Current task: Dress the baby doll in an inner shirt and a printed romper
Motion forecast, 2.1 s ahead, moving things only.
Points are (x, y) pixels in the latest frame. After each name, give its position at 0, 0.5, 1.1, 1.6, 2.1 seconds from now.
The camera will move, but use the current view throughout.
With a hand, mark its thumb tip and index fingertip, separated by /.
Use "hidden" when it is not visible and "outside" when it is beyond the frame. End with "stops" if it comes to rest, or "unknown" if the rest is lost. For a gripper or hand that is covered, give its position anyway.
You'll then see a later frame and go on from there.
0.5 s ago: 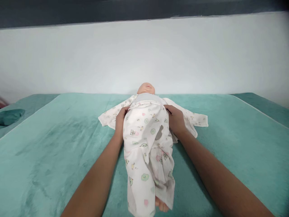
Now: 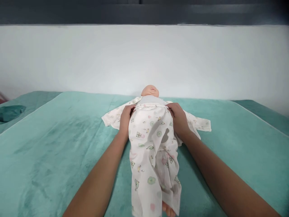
white printed romper pants: (153, 148) (153, 145) (152, 142) stops
left hand: (136, 113)/(137, 106) (136, 103)/(137, 107) (134, 106)/(136, 103) (134, 109)/(136, 110) (139, 114)/(135, 123)
right hand: (168, 108)/(163, 107) (158, 99)/(160, 103) (156, 98)/(157, 101) (163, 111)/(161, 105) (164, 116)/(161, 112)

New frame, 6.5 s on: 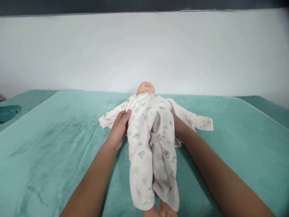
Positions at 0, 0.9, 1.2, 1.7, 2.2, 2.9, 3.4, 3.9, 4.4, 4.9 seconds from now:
white printed romper pants: (151, 142) (149, 145) (147, 147) (150, 166) (149, 162) (160, 158) (157, 169) (153, 155) stops
left hand: (132, 111)/(134, 113) outside/(144, 198) outside/(147, 205) outside outside outside outside (151, 123)/(146, 125) (133, 118)/(132, 124) (134, 119)/(131, 123)

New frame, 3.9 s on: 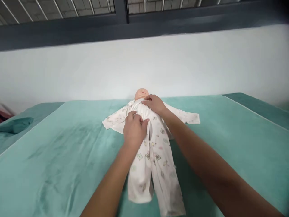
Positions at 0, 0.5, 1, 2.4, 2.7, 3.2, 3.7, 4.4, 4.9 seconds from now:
white printed romper pants: (150, 148) (148, 147) (149, 147) (148, 147) (147, 145) (151, 148) (157, 157) (146, 155) (146, 155)
left hand: (146, 120)/(142, 122) (131, 118)/(130, 122) (131, 118)/(130, 122) (128, 107)/(128, 108) (130, 109)/(132, 106) (132, 178)/(133, 166) outside/(142, 211) (129, 145)/(130, 136) (131, 132)/(132, 133)
right hand: (143, 102)/(146, 101) (136, 100)/(138, 101) (140, 100)/(137, 101) (152, 112)/(150, 108) (153, 112)/(150, 109) (155, 114)/(152, 110) (155, 115)/(152, 110) (164, 124)/(160, 126) (155, 139)/(150, 140)

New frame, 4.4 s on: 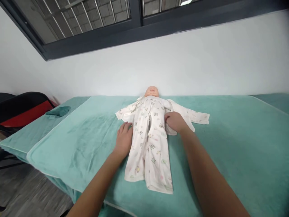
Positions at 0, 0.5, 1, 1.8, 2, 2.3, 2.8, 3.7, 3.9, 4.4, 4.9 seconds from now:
white printed long-sleeved shirt: (158, 113) (157, 113) (156, 115) (157, 117) (156, 117) (154, 117) (154, 117) (154, 117) (154, 117) (153, 119) (153, 120)
left hand: (134, 134)/(136, 127) (137, 124)/(138, 124) (131, 129)/(130, 136) (125, 120)/(124, 118) (124, 119)/(124, 121) (124, 118)/(124, 119) (127, 117)/(127, 118) (127, 117)/(127, 122) (127, 117)/(128, 120) (145, 108)/(147, 113) (139, 105)/(142, 107)
right hand: (168, 120)/(164, 121) (156, 132)/(152, 131) (162, 138)/(167, 142) (176, 113)/(181, 117) (176, 108)/(182, 114) (162, 107)/(159, 112) (157, 132)/(163, 124) (153, 123)/(153, 126) (161, 110)/(166, 120) (162, 106)/(164, 112) (161, 103)/(163, 110)

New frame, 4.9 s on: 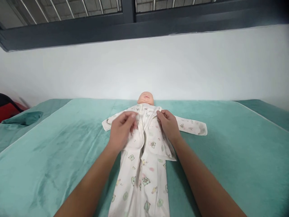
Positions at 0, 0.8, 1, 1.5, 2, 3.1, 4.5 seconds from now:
left hand: (134, 115)/(137, 117) (140, 104)/(140, 106) (138, 102)/(139, 101) (143, 101)/(143, 100) (143, 102)/(145, 100) (144, 107)/(144, 101) (141, 106)/(144, 104)
right hand: (158, 112)/(160, 119) (155, 107)/(161, 114) (150, 101)/(154, 107) (147, 101)/(146, 104) (146, 104)/(144, 104) (147, 107)/(145, 104) (147, 108)/(146, 108)

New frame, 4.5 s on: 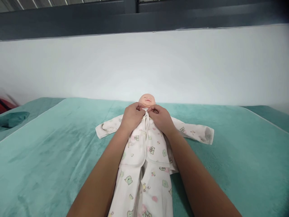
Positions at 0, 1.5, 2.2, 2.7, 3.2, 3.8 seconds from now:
left hand: (142, 112)/(146, 109) (141, 108)/(143, 109) (141, 122)/(142, 119) (141, 126)/(141, 124) (142, 122)/(141, 126) (142, 122)/(141, 127)
right hand: (150, 113)/(148, 113) (148, 113)/(149, 113) (146, 122)/(149, 126) (147, 127)/(146, 122) stops

